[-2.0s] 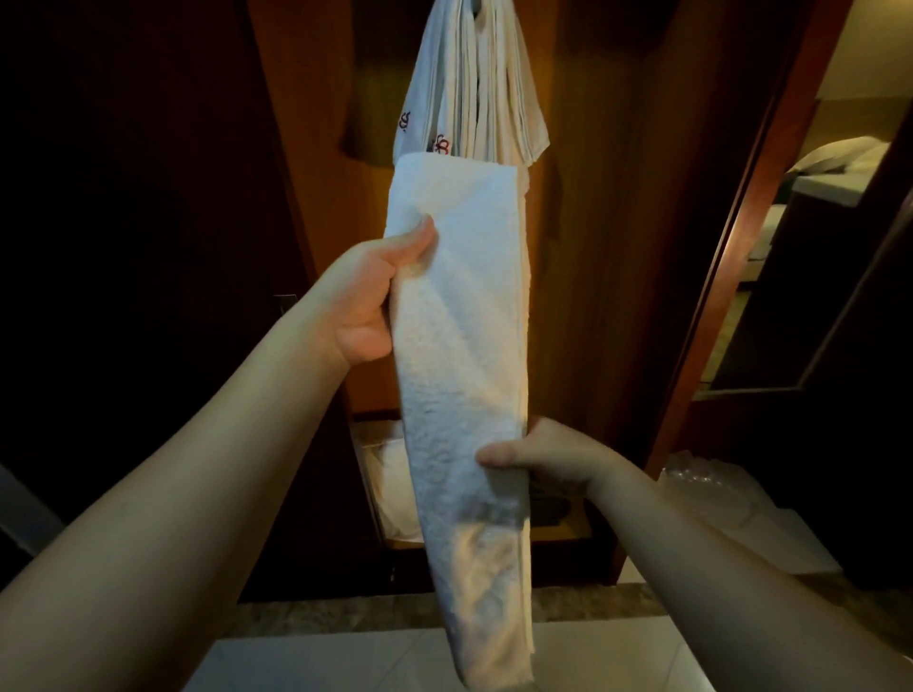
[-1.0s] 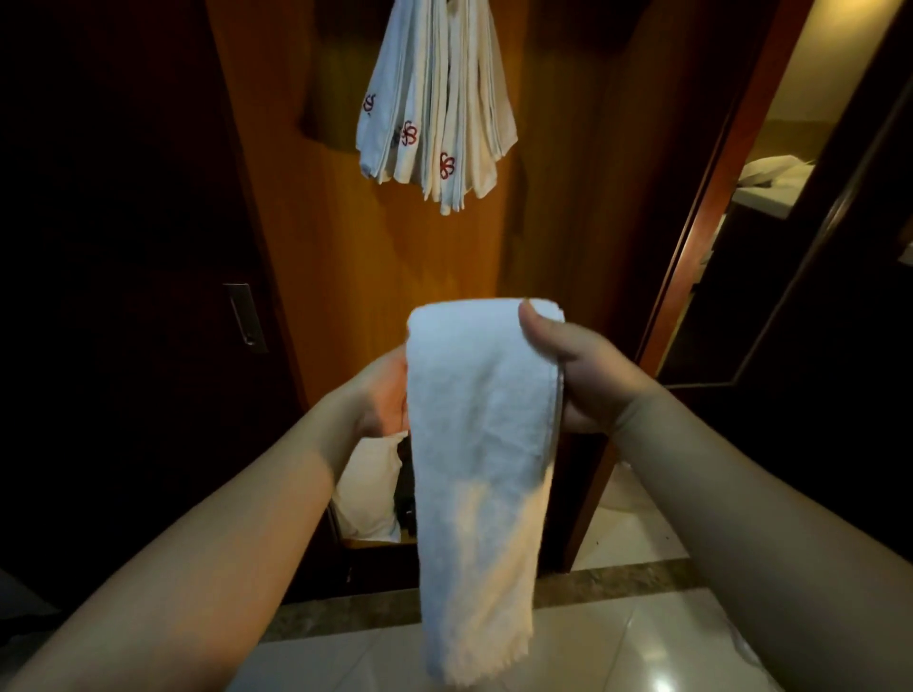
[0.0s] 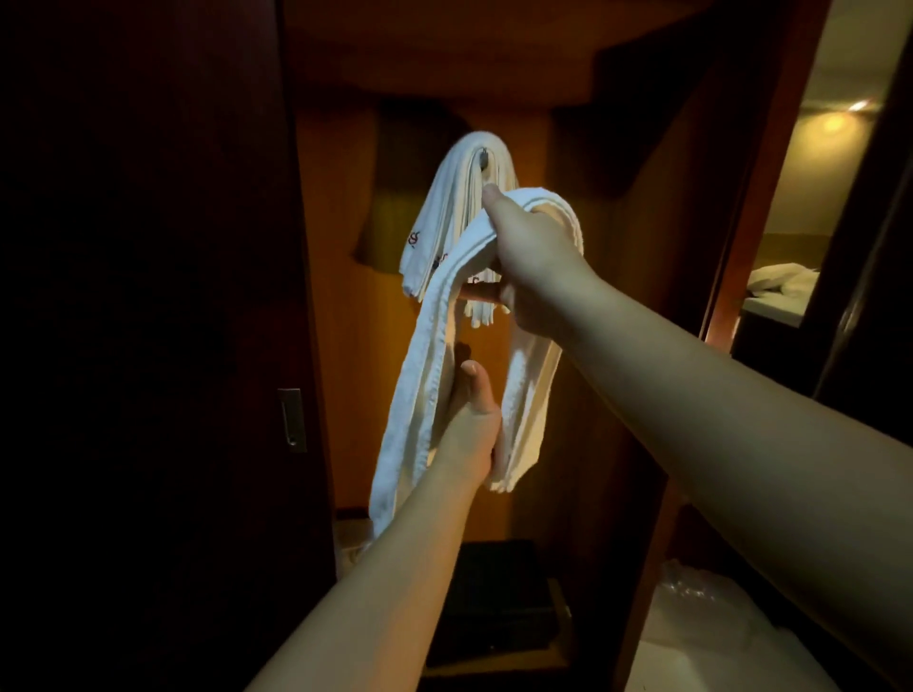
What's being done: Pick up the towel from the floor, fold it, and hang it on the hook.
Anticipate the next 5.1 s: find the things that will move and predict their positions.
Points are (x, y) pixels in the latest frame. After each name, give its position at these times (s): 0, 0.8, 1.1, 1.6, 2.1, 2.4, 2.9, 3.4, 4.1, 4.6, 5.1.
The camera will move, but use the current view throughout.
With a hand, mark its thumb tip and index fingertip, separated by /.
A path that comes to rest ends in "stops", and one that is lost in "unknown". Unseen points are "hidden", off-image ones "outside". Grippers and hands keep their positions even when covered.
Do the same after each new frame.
white towel with purple flower: (464, 257) (478, 310) (479, 258) (492, 179) (488, 119) (475, 122) (467, 126) (472, 129) (470, 134) hidden hidden
left hand: (465, 344)/(475, 364) (397, 310)/(409, 306) (376, 244)/(384, 244) (394, 148)/(413, 173) (403, 96)/(409, 121) (400, 96)/(408, 123) unknown
right hand: (482, 189)/(472, 223) (573, 298)/(562, 319) (587, 259)/(562, 275) (592, 172)/(579, 185) (562, 96)/(548, 120) (537, 96)/(517, 121) (528, 102)/(515, 120) (532, 138)/(508, 159) (514, 181)/(505, 192) unknown

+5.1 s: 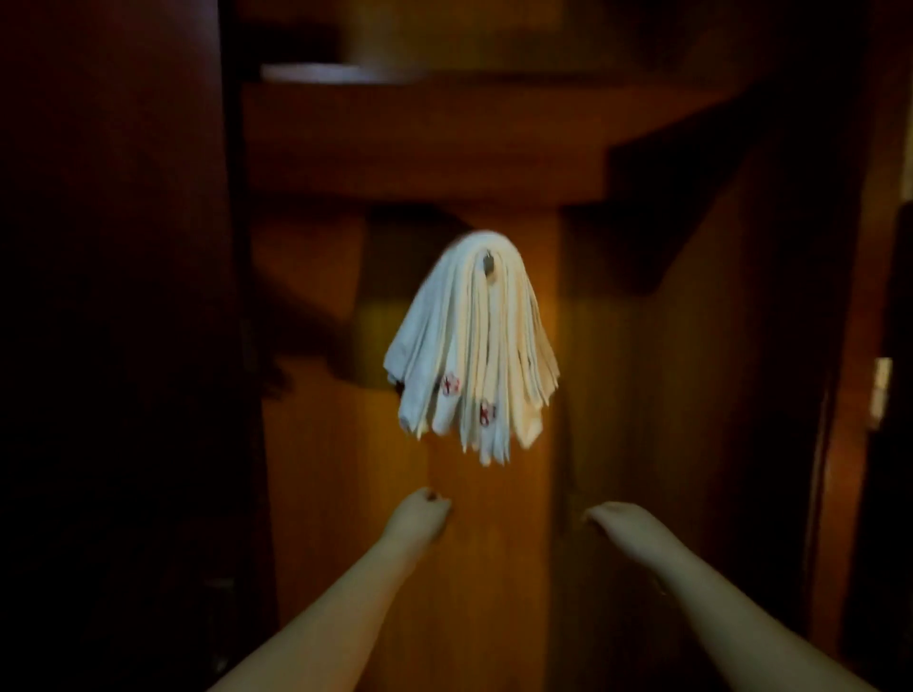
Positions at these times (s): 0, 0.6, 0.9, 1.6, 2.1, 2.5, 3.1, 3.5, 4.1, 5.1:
left hand: (446, 498)/(446, 496) outside outside outside outside outside unknown
right hand: (587, 511)/(577, 527) outside outside unknown

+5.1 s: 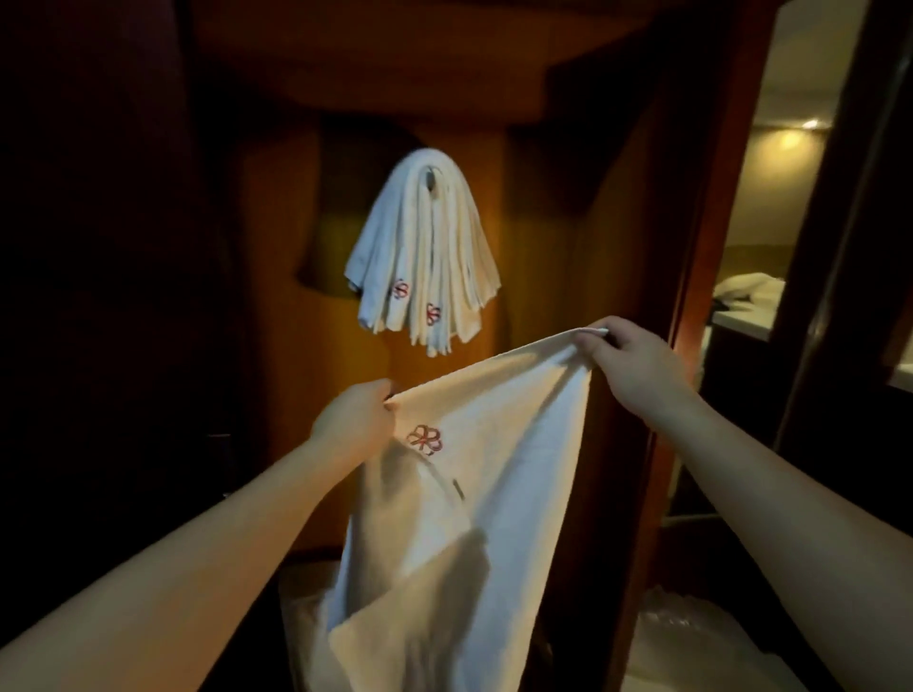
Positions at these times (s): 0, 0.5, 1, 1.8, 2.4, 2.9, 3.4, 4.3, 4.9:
white towel with red flower: (456, 549) (413, 494) (414, 482) (417, 513) (432, 507) (412, 537) (394, 548) (440, 570) (438, 605)
left hand: (387, 404)/(394, 390) (241, 374)/(240, 375) (223, 319)/(250, 329) (382, 320)/(409, 332) (416, 318)/(440, 344) (399, 370)/(416, 376) (357, 378)/(374, 385) (357, 387)/(376, 390) (369, 419)/(391, 422)
right hand: (580, 330)/(576, 344) (578, 275)/(573, 282) (578, 296)/(577, 317) (421, 345)/(410, 339) (394, 337)/(403, 337) (435, 387)/(446, 386) (492, 433)/(498, 414) (531, 375)/(521, 386) (523, 482)/(494, 468)

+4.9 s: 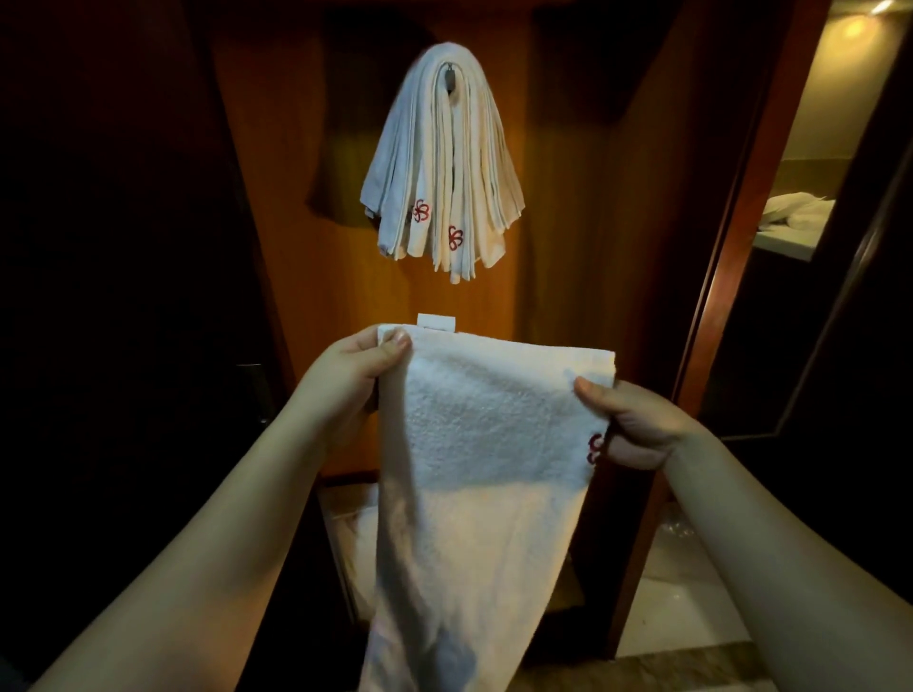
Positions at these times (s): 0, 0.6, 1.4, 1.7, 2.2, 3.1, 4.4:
white towel with red flower: (478, 514) (485, 561) (470, 599) (462, 595) (505, 545) (450, 550) (432, 448)
left hand: (408, 334)/(429, 337) (410, 426)/(432, 414) (409, 413)/(407, 418) (480, 421)/(479, 406) (479, 437)/(469, 420) (454, 393)/(422, 390) (443, 278)/(446, 276)
right hand: (566, 393)/(533, 384) (520, 425)/(509, 453) (491, 432)/(470, 456) (474, 451)/(432, 437) (522, 387)/(485, 374) (492, 391)/(498, 387) (447, 435)/(447, 431)

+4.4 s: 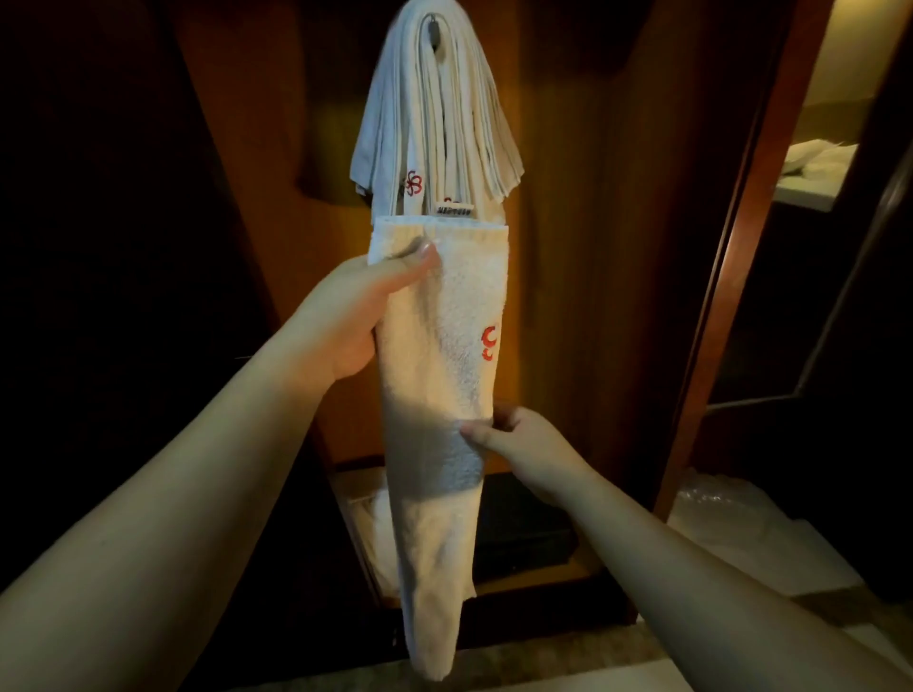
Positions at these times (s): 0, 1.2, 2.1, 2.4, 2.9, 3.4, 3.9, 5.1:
white towel with red flower: (435, 435) (479, 445) (485, 507) (467, 408) (441, 250) (468, 233) (478, 249) (479, 278)
left hand: (434, 251)/(439, 249) (402, 233)/(397, 238) (370, 351)/(404, 377) (360, 328)/(385, 349) (469, 340)/(413, 277) (434, 389)/(422, 358) (302, 367)/(291, 350) (348, 426)/(330, 405)
right hand: (451, 420)/(451, 415) (500, 467)/(471, 454) (491, 424)/(446, 439) (494, 295)/(457, 298) (446, 217)/(462, 211) (494, 171)/(510, 171) (596, 152)/(595, 144) (559, 178)/(565, 187)

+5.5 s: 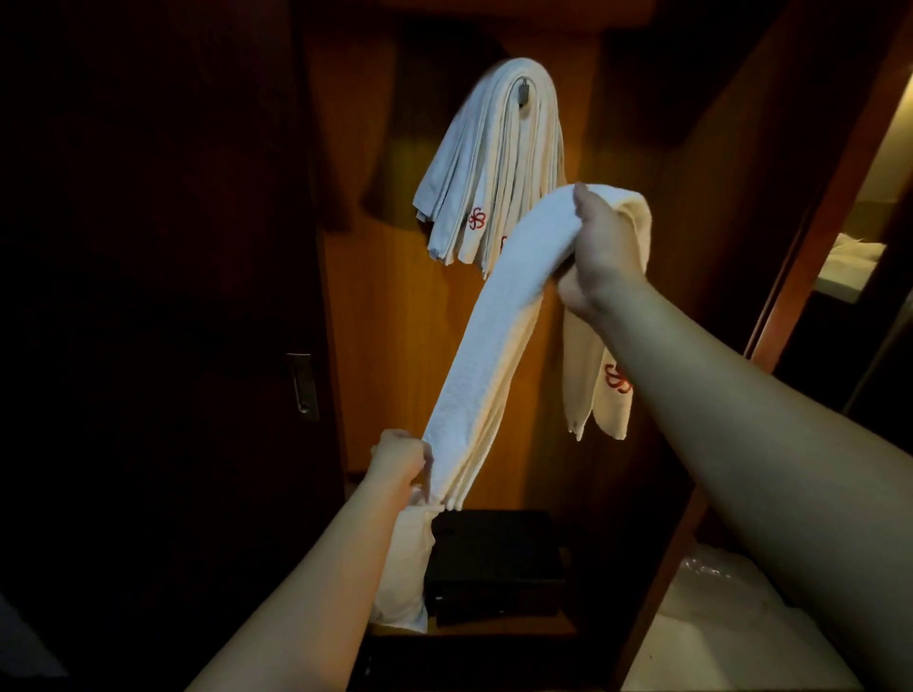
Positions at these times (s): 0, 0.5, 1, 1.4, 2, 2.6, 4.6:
white towel with red flower: (521, 278) (516, 171) (522, 199) (521, 193) (533, 87) (532, 25) (523, 61)
right hand: (567, 190)/(559, 204) (497, 140)/(480, 181) (550, 143)/(536, 183) (620, 181)/(608, 209) (625, 67)/(611, 95) outside/(601, 26) (576, 279)/(569, 286)

